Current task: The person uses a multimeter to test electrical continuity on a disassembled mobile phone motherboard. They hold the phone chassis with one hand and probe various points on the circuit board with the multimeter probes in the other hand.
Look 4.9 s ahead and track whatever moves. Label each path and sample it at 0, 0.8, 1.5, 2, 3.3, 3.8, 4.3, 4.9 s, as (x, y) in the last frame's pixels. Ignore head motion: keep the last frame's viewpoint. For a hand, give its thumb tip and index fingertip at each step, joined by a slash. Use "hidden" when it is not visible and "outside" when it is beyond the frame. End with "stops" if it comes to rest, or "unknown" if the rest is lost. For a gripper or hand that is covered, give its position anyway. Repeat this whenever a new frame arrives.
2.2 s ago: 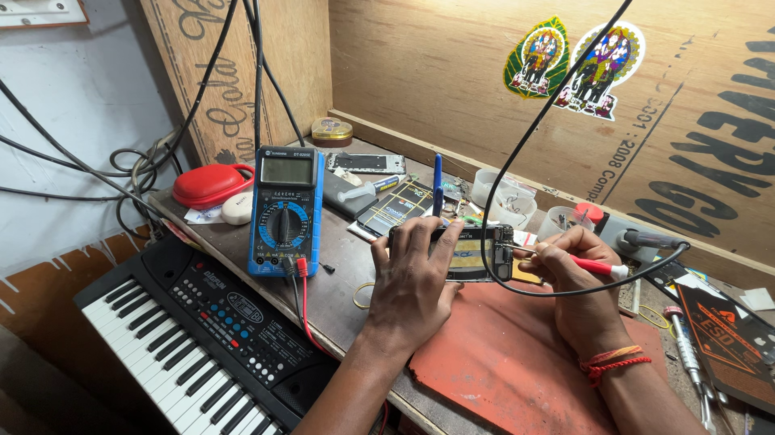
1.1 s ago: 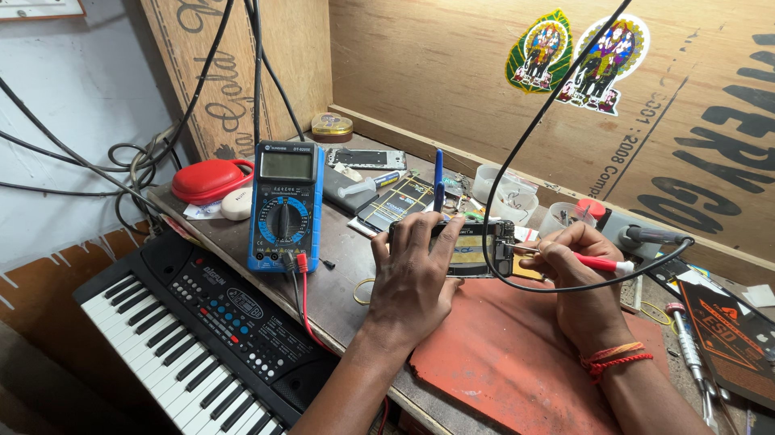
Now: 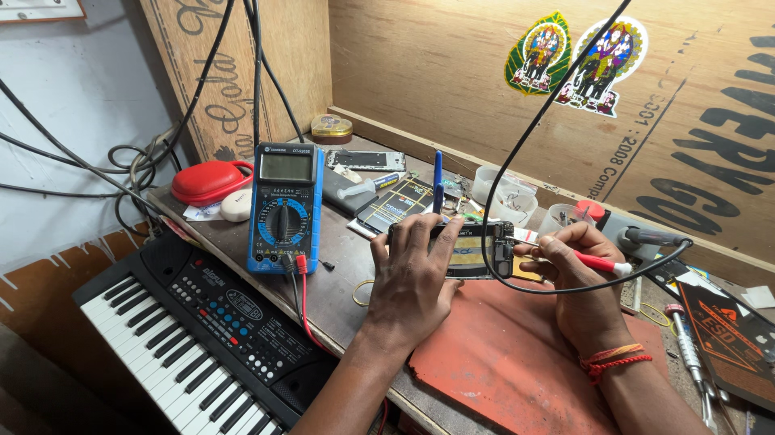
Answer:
right hand: (550, 236)/(555, 243) (539, 241)/(546, 245) (541, 240)/(546, 242) (540, 238)/(546, 242) (537, 240)/(540, 243) (537, 238)/(539, 242) (537, 238)/(542, 241) (542, 236)/(546, 241)

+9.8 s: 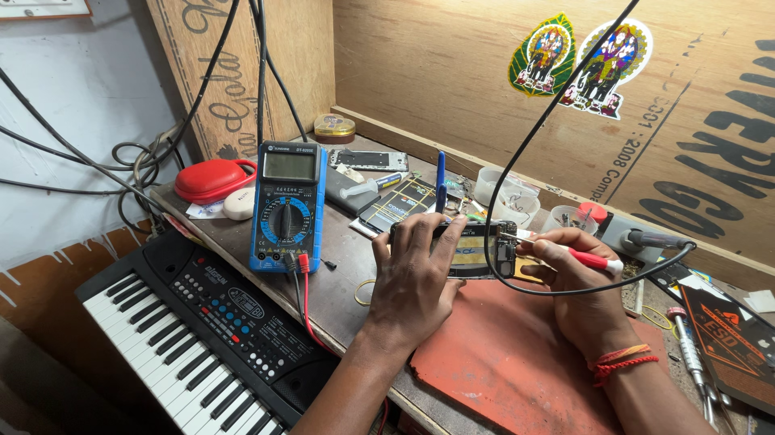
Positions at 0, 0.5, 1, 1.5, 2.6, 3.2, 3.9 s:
left hand: (459, 283)/(460, 216) (459, 284)/(490, 229) (461, 277)/(498, 233) (452, 267)/(505, 237) (460, 277)/(493, 240) stops

